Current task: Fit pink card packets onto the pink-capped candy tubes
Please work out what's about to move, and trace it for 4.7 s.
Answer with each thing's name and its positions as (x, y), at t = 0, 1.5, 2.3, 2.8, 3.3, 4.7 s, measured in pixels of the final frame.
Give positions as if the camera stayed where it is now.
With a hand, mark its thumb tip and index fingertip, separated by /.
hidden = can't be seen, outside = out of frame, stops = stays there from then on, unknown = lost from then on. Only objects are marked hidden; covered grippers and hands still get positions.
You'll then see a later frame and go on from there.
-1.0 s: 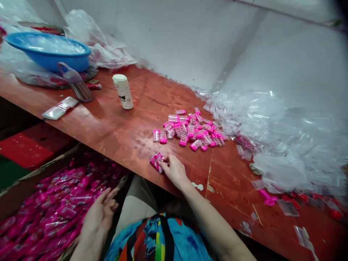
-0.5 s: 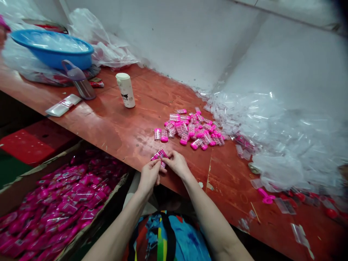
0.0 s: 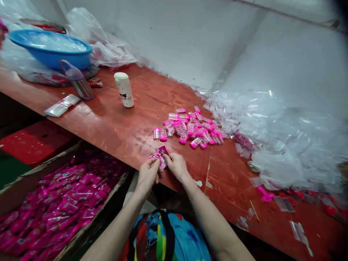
pink card packet: (163, 154) (181, 155) (174, 145) (170, 146) (168, 150) (172, 159)
pink-capped candy tube: (183, 137) (183, 137) (183, 137) (182, 138) (182, 150) (178, 168)
left hand: (161, 159)/(162, 162) (186, 153)/(179, 162) (178, 145)/(174, 150) (169, 144)/(165, 149) (166, 149)/(163, 150) (175, 160)/(175, 174)
right hand: (165, 155)/(166, 162) (186, 158)/(185, 165) (179, 147)/(178, 153) (187, 139)/(180, 134) (185, 149)/(186, 150) (176, 171)/(176, 163)

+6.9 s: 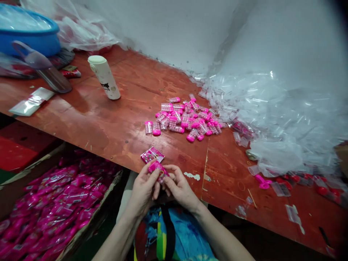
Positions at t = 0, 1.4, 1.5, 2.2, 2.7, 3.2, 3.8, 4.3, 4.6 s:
pink card packet: hidden (174, 155) (178, 157) (184, 153) (175, 148) (169, 152) (172, 155) (174, 158) (175, 159)
pink-capped candy tube: (192, 135) (192, 135) (192, 135) (192, 135) (192, 136) (190, 152) (182, 165) (181, 169) (180, 169)
left hand: (160, 169)/(158, 161) (173, 164)/(174, 153) (177, 162)/(173, 149) (190, 153)/(185, 161) (174, 148)/(172, 155) (167, 151)/(165, 154) (170, 155)/(169, 159) (179, 160)/(178, 173) (178, 158)/(175, 178)
right hand: (165, 177)/(163, 169) (180, 157)/(178, 159) (184, 158)/(183, 161) (191, 155)/(188, 149) (196, 135)/(189, 131) (195, 150)/(193, 148) (187, 163)/(186, 159) (184, 170)/(183, 162) (184, 172)/(181, 163)

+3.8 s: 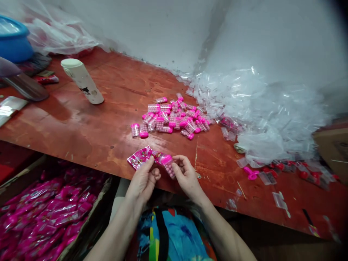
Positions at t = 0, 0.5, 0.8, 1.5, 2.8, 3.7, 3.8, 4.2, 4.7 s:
pink card packet: (158, 157) (159, 160) (160, 161) (161, 166) (159, 172) hidden hidden hidden hidden
pink-capped candy tube: (169, 166) (168, 171) (166, 171) (166, 172) (162, 175) hidden hidden hidden hidden
left hand: (156, 157)/(155, 162) (164, 162)/(164, 176) (163, 160)/(161, 180) (165, 165)/(166, 176) (165, 174)/(163, 164) (122, 177)/(122, 170) (137, 170)/(139, 163) (147, 169)/(147, 159) (149, 163)/(148, 155)
right hand: (173, 164)/(172, 160) (170, 171)/(170, 163) (171, 174)/(168, 165) (166, 178)/(167, 165) (167, 177)/(165, 168) (157, 151)/(156, 151) (151, 152)/(153, 152) (151, 153)/(153, 154) (157, 155)/(159, 152)

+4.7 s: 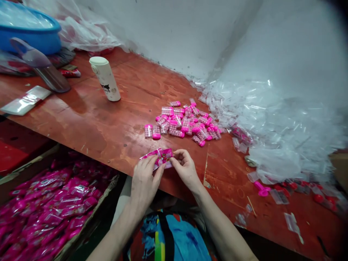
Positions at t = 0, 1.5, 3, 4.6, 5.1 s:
pink card packet: (166, 157) (169, 169) (174, 175) hidden hidden
pink-capped candy tube: (148, 131) (148, 131) (145, 130) (174, 161) (174, 161)
pile of pink-capped candy tubes: (188, 122) (188, 122) (188, 122) (192, 133) (189, 136)
left hand: (163, 166)/(162, 157) (172, 170)/(172, 173) (171, 175)/(175, 171) unknown
right hand: (171, 158)/(173, 156) (191, 156)/(189, 151) (141, 131)/(146, 121) (176, 117)/(178, 116) (187, 104)/(189, 106)

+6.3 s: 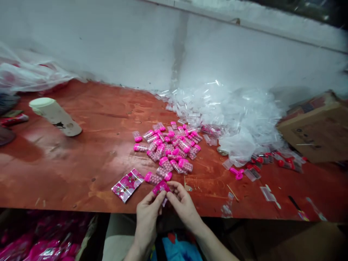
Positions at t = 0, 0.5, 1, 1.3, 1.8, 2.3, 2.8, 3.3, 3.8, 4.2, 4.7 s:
pink card packet: (162, 190) (160, 198) (144, 199) (142, 197) (151, 188) (157, 187) (161, 187) (169, 188) (195, 180) (197, 184) (197, 184)
pink-capped candy tube: (153, 178) (153, 178) (153, 177) (159, 176) (167, 193) (169, 203) (169, 193) (173, 191) (196, 182) stops
pink card packet: hidden hidden hidden hidden hidden hidden hidden hidden (137, 177) (140, 179) (157, 182)
pink card packet: hidden hidden hidden hidden hidden hidden hidden hidden hidden (136, 180) (151, 182)
left hand: (166, 191)/(165, 197) (162, 199)/(161, 213) (144, 198)/(142, 209) (142, 193)/(140, 199) (154, 187)/(152, 191) (165, 191)/(167, 203) (170, 192)/(171, 201) (176, 194)/(178, 207) (141, 190)/(142, 181) (147, 191)/(149, 183) (159, 198)/(160, 190)
right hand: (168, 194)/(167, 185) (167, 197)/(166, 192) (155, 183)/(155, 175) (160, 181)/(159, 171) (171, 195)/(169, 183) (170, 197)/(169, 189) (170, 199)/(170, 183) (175, 199)/(172, 184) (185, 186)/(183, 176) (158, 187)/(153, 179) (160, 193)/(160, 192)

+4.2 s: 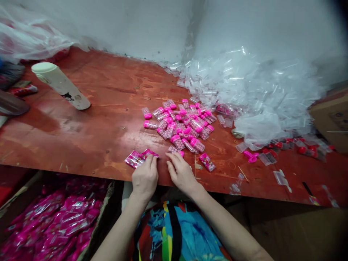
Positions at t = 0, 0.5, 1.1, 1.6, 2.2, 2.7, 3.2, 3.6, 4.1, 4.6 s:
pink-capped candy tube: (176, 151) (176, 151) (176, 151) (176, 151) (176, 151) (176, 151) (176, 151) (175, 152) (183, 158) (181, 163)
pink card packet: (151, 154) (167, 158) (170, 170) (175, 172) (180, 173) (174, 171) (165, 170) (164, 169) (160, 167) (164, 168)
pink card packet: (147, 154) (162, 157) stops
left hand: (157, 165)/(159, 158) (169, 172)/(170, 165) (165, 166)/(164, 159) (176, 172)/(174, 181) (165, 170)/(157, 163) (176, 174)/(172, 186) (172, 171)/(167, 183) (164, 168)/(162, 179) (160, 165)/(157, 175) (163, 165)/(160, 171)
right hand: (168, 162)/(163, 155) (170, 168)/(169, 167) (175, 177)/(175, 177) (183, 177)/(179, 177) (190, 177)/(185, 174) (184, 174)/(183, 165) (174, 172)/(171, 167) (176, 160)/(175, 155) (186, 158)/(185, 148) (182, 167)/(182, 153)

